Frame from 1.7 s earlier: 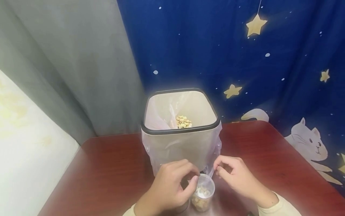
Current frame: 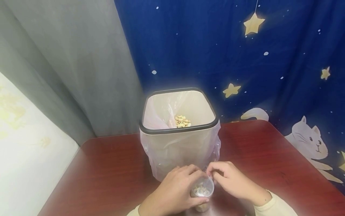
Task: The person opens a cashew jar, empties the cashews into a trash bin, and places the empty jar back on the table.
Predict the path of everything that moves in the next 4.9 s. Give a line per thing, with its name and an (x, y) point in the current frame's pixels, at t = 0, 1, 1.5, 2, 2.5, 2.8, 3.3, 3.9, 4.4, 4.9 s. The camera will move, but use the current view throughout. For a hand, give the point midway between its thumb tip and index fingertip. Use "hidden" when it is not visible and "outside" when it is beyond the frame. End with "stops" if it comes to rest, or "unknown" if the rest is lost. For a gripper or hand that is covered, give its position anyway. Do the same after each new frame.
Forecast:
clear plastic cashew jar: (202, 198) (202, 196) (203, 190) (206, 192) (208, 196) (210, 199) (212, 198) (211, 201) stops
clear plastic jar lid: (203, 186) (201, 181) (199, 175) (198, 174) (200, 177) (200, 182) (198, 192) (196, 195) (196, 195) (196, 197)
left hand: (205, 191) (203, 183) (201, 175) (201, 174) (203, 177) (206, 180) (208, 192) (203, 192) (204, 192) (206, 196)
right hand: (207, 176) (205, 172) (207, 169) (201, 180) (198, 185) (199, 191) (199, 197) (197, 196) (195, 201) (193, 199)

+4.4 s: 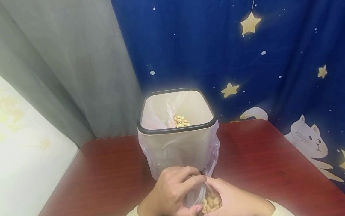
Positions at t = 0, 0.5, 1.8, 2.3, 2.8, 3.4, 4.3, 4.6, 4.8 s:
left hand: (202, 192) (205, 196) (200, 192) (200, 193) (200, 193) (205, 199) (202, 195) stops

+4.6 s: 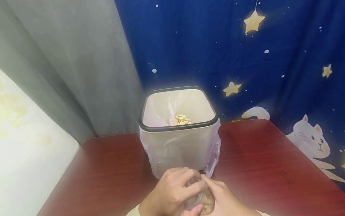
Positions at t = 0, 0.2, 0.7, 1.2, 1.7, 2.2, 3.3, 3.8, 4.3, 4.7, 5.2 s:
clear plastic cashew jar: (206, 201) (207, 201) (207, 200) (207, 201) (212, 206) (210, 207) (208, 197) (209, 195) (211, 201) (211, 201) (209, 196)
clear plastic jar lid: (194, 197) (193, 196) (194, 196) (194, 196) (196, 206) (195, 208) (194, 194) (196, 191) (196, 198) (196, 198) (196, 193)

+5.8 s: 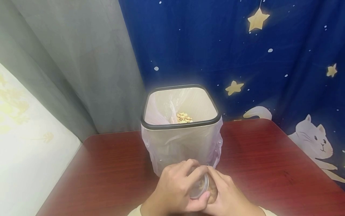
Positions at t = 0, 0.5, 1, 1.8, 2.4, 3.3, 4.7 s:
clear plastic cashew jar: (211, 190) (211, 192) (212, 203) (211, 199) (210, 192) (210, 187) (210, 193)
clear plastic jar lid: (198, 186) (197, 186) (198, 200) (197, 196) (197, 189) (197, 181) (195, 191)
left hand: (206, 181) (208, 188) (210, 198) (207, 193) (205, 184) (204, 178) (205, 188)
right hand: (195, 188) (193, 188) (190, 197) (192, 194) (193, 190) (195, 184) (193, 192)

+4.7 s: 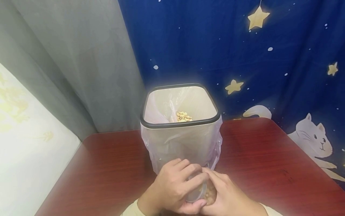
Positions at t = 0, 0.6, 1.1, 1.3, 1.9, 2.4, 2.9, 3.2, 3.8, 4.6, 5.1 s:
clear plastic jar lid: (195, 190) (196, 182) (196, 179) (195, 179) (195, 179) (196, 185) (196, 189) (196, 189) (195, 189) (194, 187) (190, 182)
left hand: (205, 186) (202, 177) (199, 173) (200, 173) (201, 171) (205, 188) (206, 190) (205, 188) (204, 186) (202, 182) (196, 177)
right hand: (193, 190) (194, 184) (194, 183) (194, 182) (193, 183) (191, 190) (193, 190) (191, 190) (191, 191) (191, 189) (190, 185)

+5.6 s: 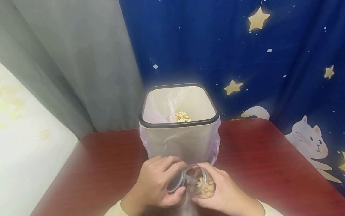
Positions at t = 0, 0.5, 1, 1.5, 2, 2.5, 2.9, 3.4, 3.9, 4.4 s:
clear plastic jar lid: (176, 181) (161, 180) (153, 179) (144, 175) (140, 169) (139, 168) (138, 169) (138, 170) (138, 172) (139, 173)
left hand: (182, 176) (167, 174) (158, 173) (149, 170) (143, 166) (142, 167) (140, 167) (139, 169) (139, 170) (139, 172)

